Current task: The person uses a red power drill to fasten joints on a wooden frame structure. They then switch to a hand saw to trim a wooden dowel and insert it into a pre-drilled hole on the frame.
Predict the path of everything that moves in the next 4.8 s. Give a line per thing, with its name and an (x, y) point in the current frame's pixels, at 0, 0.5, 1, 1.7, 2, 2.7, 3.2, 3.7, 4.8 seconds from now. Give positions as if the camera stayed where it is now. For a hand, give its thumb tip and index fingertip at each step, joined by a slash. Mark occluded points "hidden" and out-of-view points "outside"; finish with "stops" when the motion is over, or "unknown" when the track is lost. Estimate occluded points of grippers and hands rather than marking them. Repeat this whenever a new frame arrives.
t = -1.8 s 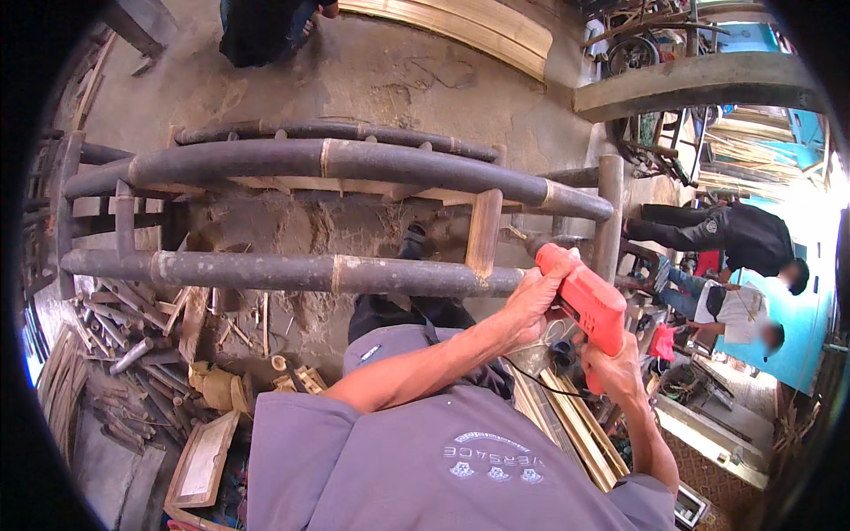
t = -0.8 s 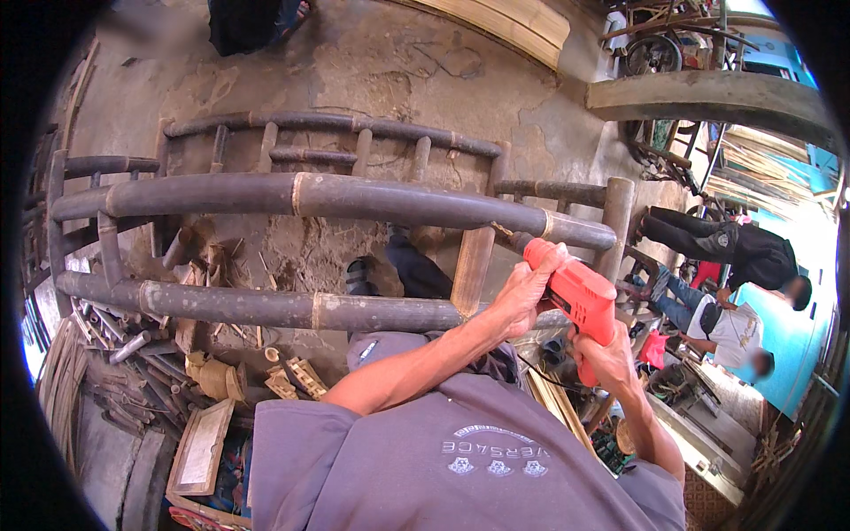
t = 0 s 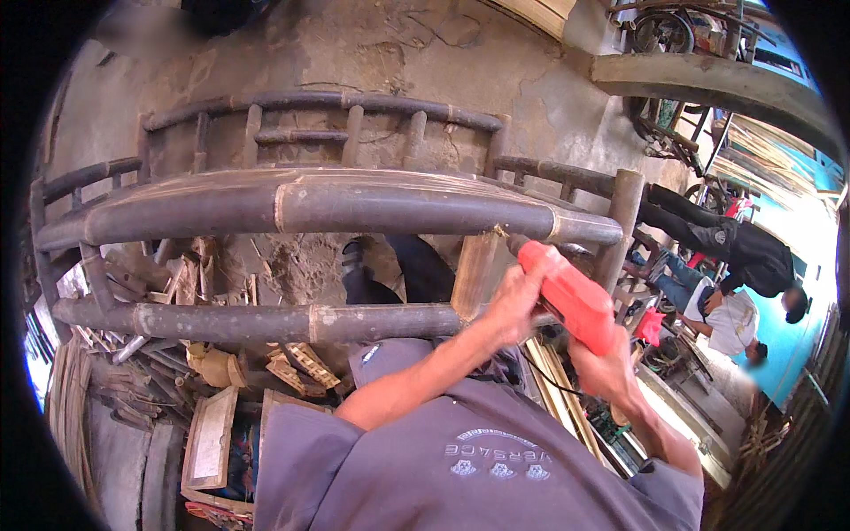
red power drill: (571, 295) (574, 299) (469, 361) (413, 318) (416, 313) (417, 313) (411, 313) (412, 308) (425, 339)
left hand: (549, 248)/(561, 268) (551, 257)/(567, 268) (480, 349)/(477, 336) (427, 325)/(402, 292) (431, 317)/(410, 288) (430, 319)/(417, 289) (427, 325)/(408, 288) (420, 308)/(381, 269) (434, 352)/(392, 309)
right hand: (572, 341)/(572, 337) (583, 357)/(582, 349) (465, 397)/(492, 370) (430, 344)/(442, 325) (434, 336)/(446, 318) (434, 333)/(444, 317) (425, 334)/(438, 316) (429, 334)/(441, 313) (438, 361)/(448, 348)

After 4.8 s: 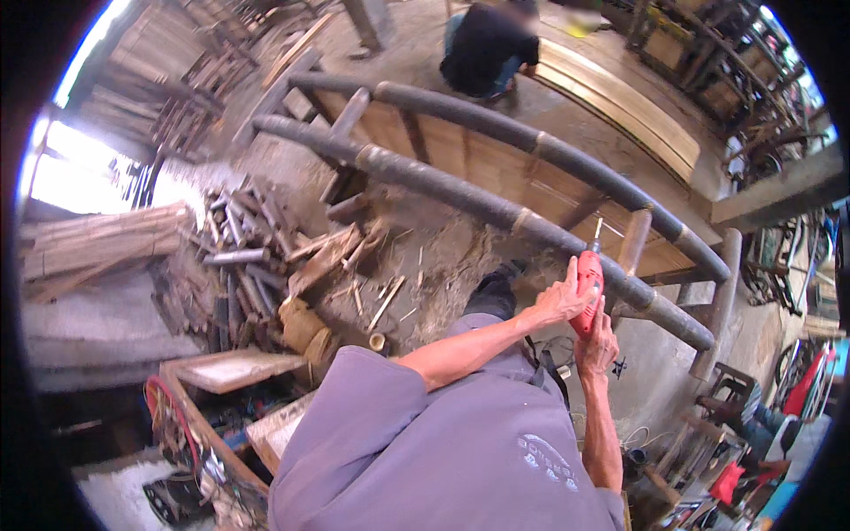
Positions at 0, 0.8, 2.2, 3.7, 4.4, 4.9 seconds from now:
red power drill: (587, 288) (471, 246) (368, 170) (375, 155) stops
left hand: (595, 291)/(568, 258) (467, 258)/(468, 224) (370, 173)/(376, 160) (377, 150)/(384, 141) (381, 148)/(387, 140) (380, 144)/(387, 138)
right hand: (585, 331)/(605, 298) (455, 290)/(489, 260) (362, 213)/(377, 171) (380, 194)/(388, 154) stops

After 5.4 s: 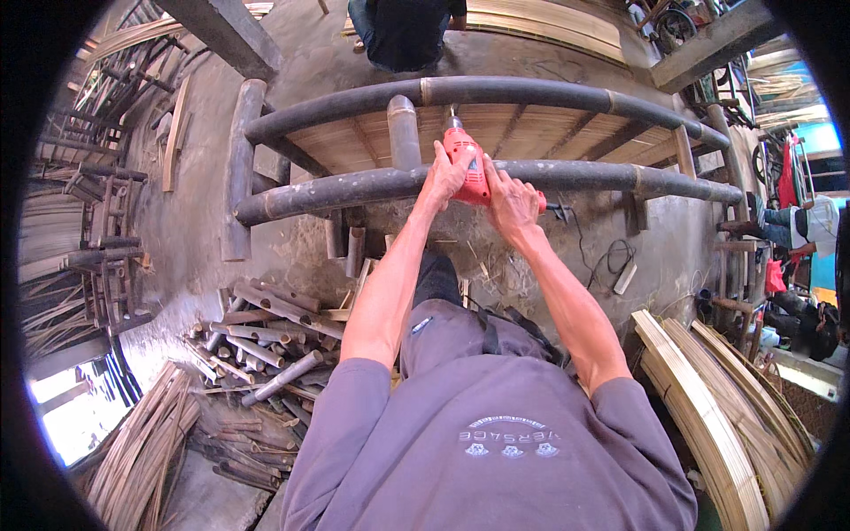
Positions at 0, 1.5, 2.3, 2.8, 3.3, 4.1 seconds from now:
red power drill: (467, 166) (525, 162) (461, 118) stops
left hand: (473, 150)/(431, 145) (461, 147)/(502, 144) (412, 137)/(447, 118) (413, 140)/(446, 120) stops
right hand: (494, 200)/(492, 155) (572, 207)/(544, 133) (509, 114)/(505, 112) (498, 117)/(495, 115) (511, 118)/(510, 114) (495, 114)/(495, 116)

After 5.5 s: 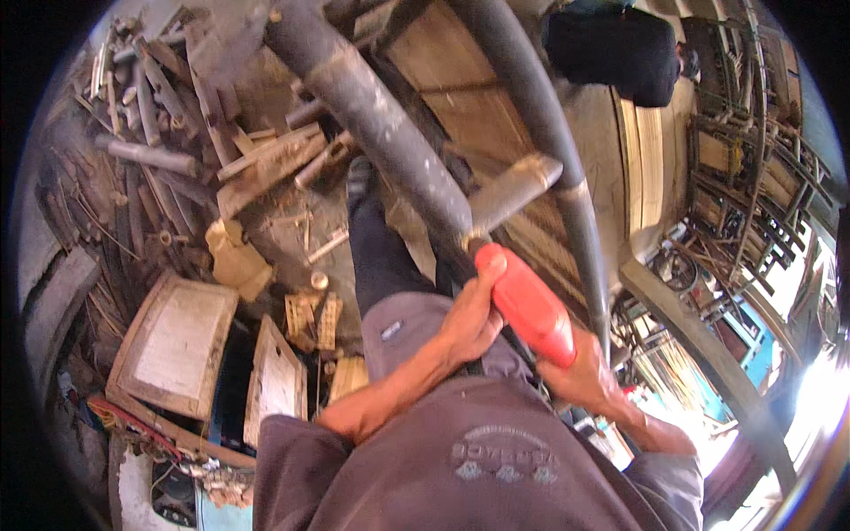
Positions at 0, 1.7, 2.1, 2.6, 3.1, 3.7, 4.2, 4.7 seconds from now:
red power drill: (527, 303) (659, 265) (656, 261) (632, 239) (647, 241) (624, 356) (403, 363) outside
left hand: (492, 256)/(520, 271) (652, 208)/(655, 240) (640, 213)/(647, 238) (613, 184)/(628, 214) (630, 185)/(642, 210) (626, 322)/(612, 340) (370, 322)/(364, 293) (364, 363)/(354, 354)
right hand: (544, 363)/(538, 321) (654, 321)/(651, 307) (653, 322)/(651, 300) (632, 297)/(631, 291) (644, 299)/(641, 287) (597, 403)/(616, 370) (425, 408)/(424, 384) outside

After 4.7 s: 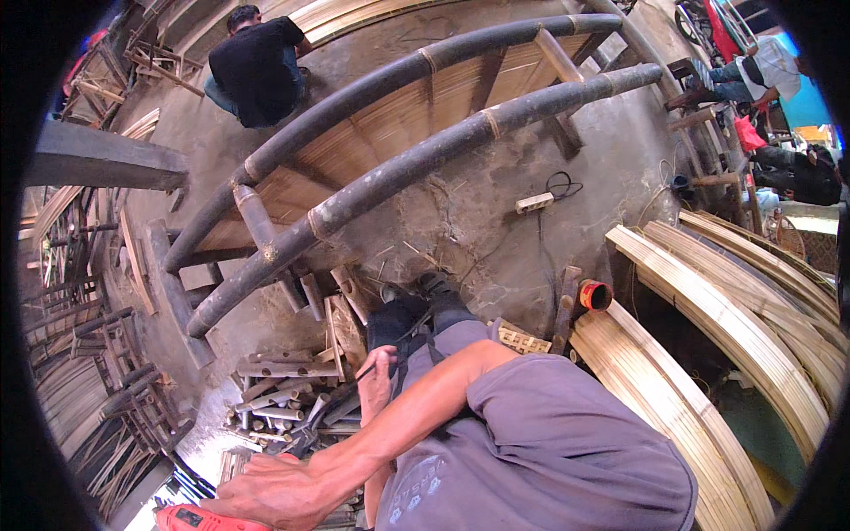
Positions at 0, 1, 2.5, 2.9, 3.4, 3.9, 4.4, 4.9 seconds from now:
red power drill: (202, 520) (136, 408) (173, 340) (170, 316) (158, 295) (137, 290) (135, 288) (131, 282)
left hand: (382, 352)/(391, 354) (437, 446)/(445, 443) (168, 311)/(170, 302) (177, 277)/(174, 249) (164, 289)/(167, 272) (136, 269)/(151, 282) (135, 266)/(146, 281) (137, 265)/(148, 276)
right hand: outside/(230, 523) (177, 435)/(159, 409) (173, 373)/(177, 356) (168, 348)/(172, 333) (151, 329)/(158, 310) (125, 316)/(137, 295) (124, 314)/(137, 291) (116, 300)/(131, 278)

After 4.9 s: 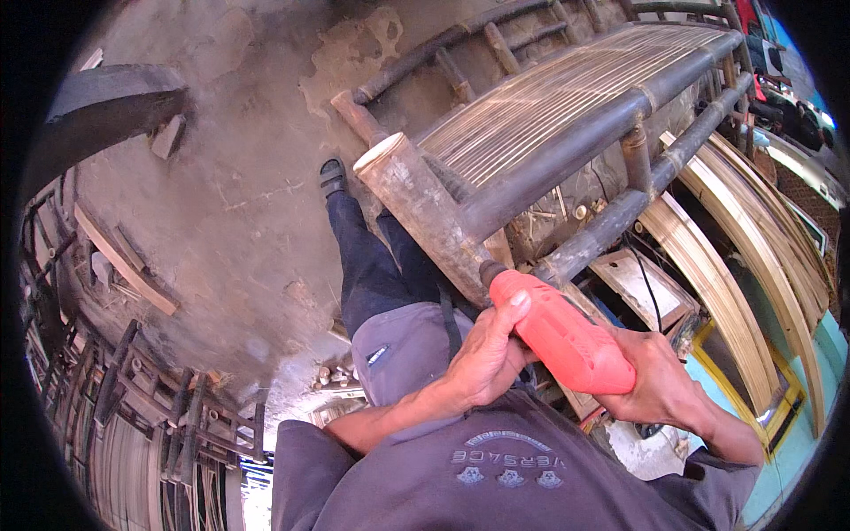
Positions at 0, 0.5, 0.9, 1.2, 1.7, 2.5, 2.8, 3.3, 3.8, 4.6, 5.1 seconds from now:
red power drill: (563, 333) (550, 335) (547, 330) (546, 319) (558, 328) (582, 400) (587, 398) (582, 391) (585, 383) (584, 384) (572, 380)
left hand: (516, 292)/(548, 294) (507, 292)/(546, 297) (501, 286)/(542, 292) (503, 277)/(537, 280) (521, 292)/(553, 290) (569, 370)/(586, 380) (574, 372)/(590, 379) (567, 369)/(581, 369) (569, 363)/(580, 357) (563, 360)/(582, 357) (549, 353)/(565, 350)
right hand: (592, 387)/(581, 324) (578, 396)/(579, 326) (576, 387)/(573, 322) (580, 374)/(573, 335) (600, 389)/(587, 349) (593, 443)/(598, 422) (599, 436)/(603, 418) (598, 427)/(599, 404) (602, 420)/(603, 395) (601, 420)/(600, 398) (587, 418)/(586, 398)

